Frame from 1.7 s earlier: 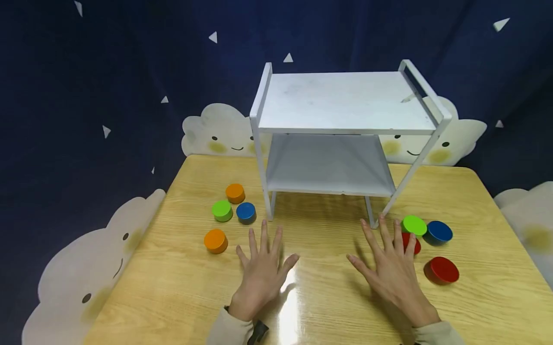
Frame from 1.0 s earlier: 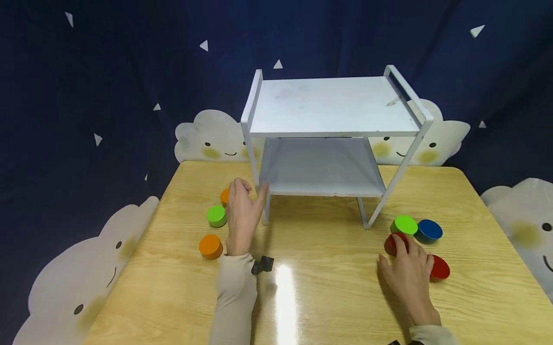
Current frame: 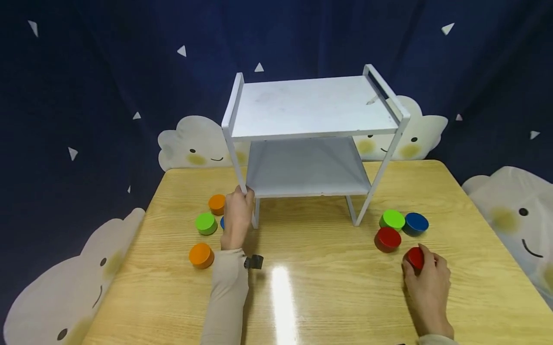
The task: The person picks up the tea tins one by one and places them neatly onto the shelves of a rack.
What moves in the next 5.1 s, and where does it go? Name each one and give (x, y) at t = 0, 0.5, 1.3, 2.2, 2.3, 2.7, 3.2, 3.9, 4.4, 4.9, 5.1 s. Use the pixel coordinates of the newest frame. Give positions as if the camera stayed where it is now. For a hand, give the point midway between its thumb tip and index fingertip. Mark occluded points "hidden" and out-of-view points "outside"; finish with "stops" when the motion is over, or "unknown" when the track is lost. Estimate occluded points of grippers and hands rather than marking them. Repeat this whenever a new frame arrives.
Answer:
red round tea tin: (416, 259) (414, 259) (412, 260) (392, 247) (388, 244) (376, 239) (367, 238) (352, 227) (341, 219) (321, 209) (316, 208)
right hand: (417, 254) (415, 255) (413, 255) (390, 243) (386, 241) (374, 236) (366, 236) (350, 224) (339, 216) (318, 206) (314, 204)

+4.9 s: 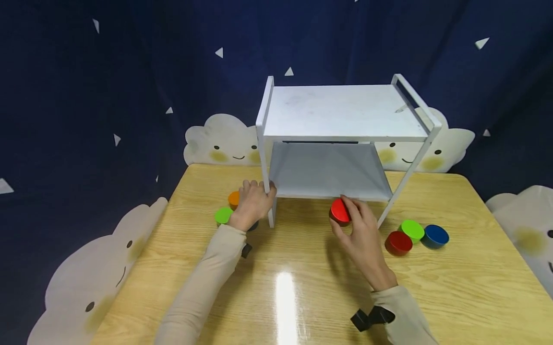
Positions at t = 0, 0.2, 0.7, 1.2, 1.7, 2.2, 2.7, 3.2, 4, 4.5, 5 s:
red round tea tin: (341, 212) (337, 210) (313, 194) (292, 186) (285, 183) stops
right hand: (339, 209) (335, 206) (311, 192) (291, 183) (283, 181) (284, 179) (294, 179) (331, 194) (407, 236) (405, 237) (399, 237)

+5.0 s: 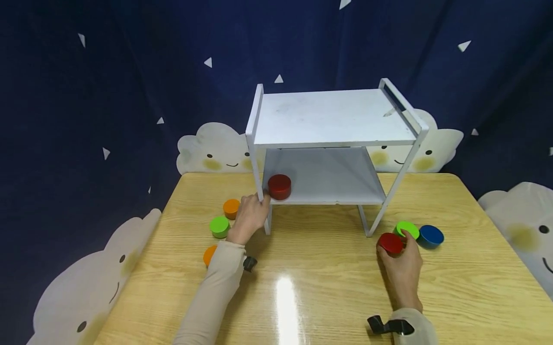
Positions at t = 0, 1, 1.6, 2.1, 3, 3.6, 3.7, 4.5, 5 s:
red round tea tin: (391, 244) (338, 209) (314, 195) (309, 192) (306, 186) stops
right hand: (394, 239) (338, 208) (314, 193) (309, 189) (305, 182) (307, 183) (309, 184) (363, 214) (409, 231)

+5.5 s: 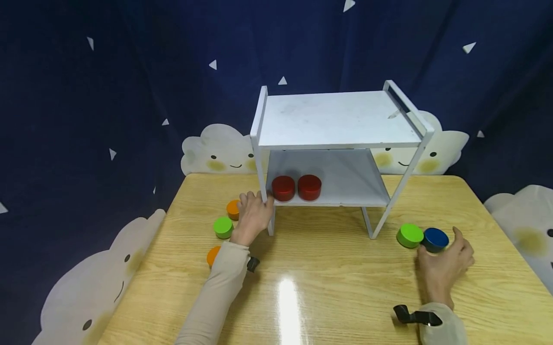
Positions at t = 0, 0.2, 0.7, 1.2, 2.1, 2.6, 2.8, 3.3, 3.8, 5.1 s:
blue round tea tin: (435, 240) (435, 240) (436, 240) (437, 244) (421, 241) (406, 233) (403, 227) (393, 220) (382, 212) (356, 189)
right hand: (441, 237) (442, 236) (442, 236) (443, 237) (425, 235) (410, 227) (406, 222) (396, 215) (385, 207) (359, 184)

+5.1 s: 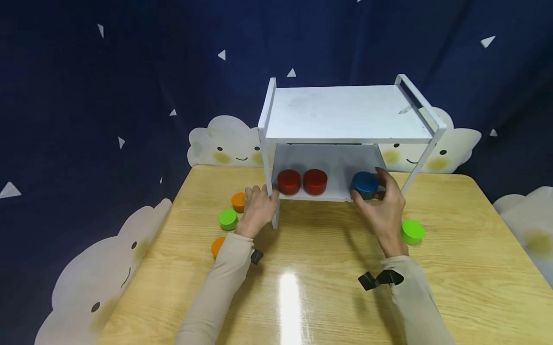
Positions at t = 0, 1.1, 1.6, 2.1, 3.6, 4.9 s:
blue round tea tin: (365, 185) (347, 182) (345, 183) stops
right hand: (367, 180) (350, 176) (347, 178) (347, 178) (345, 180) (355, 188)

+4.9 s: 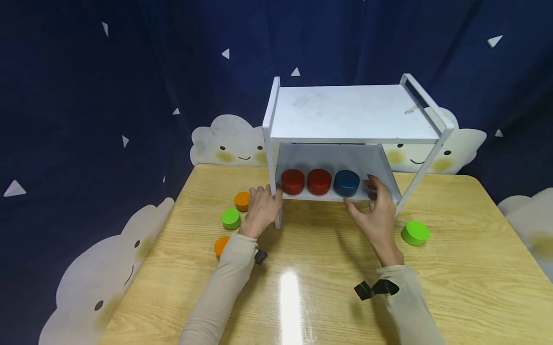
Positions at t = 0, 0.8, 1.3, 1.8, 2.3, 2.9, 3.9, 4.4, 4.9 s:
green round tea tin: (415, 233) (415, 233) (415, 233) (418, 234) (418, 234) (414, 224) (381, 194) (375, 184) (374, 185)
right hand: (359, 188) (416, 221) (414, 225) (418, 228) (418, 228) (414, 219) (381, 188) (375, 181) (411, 192)

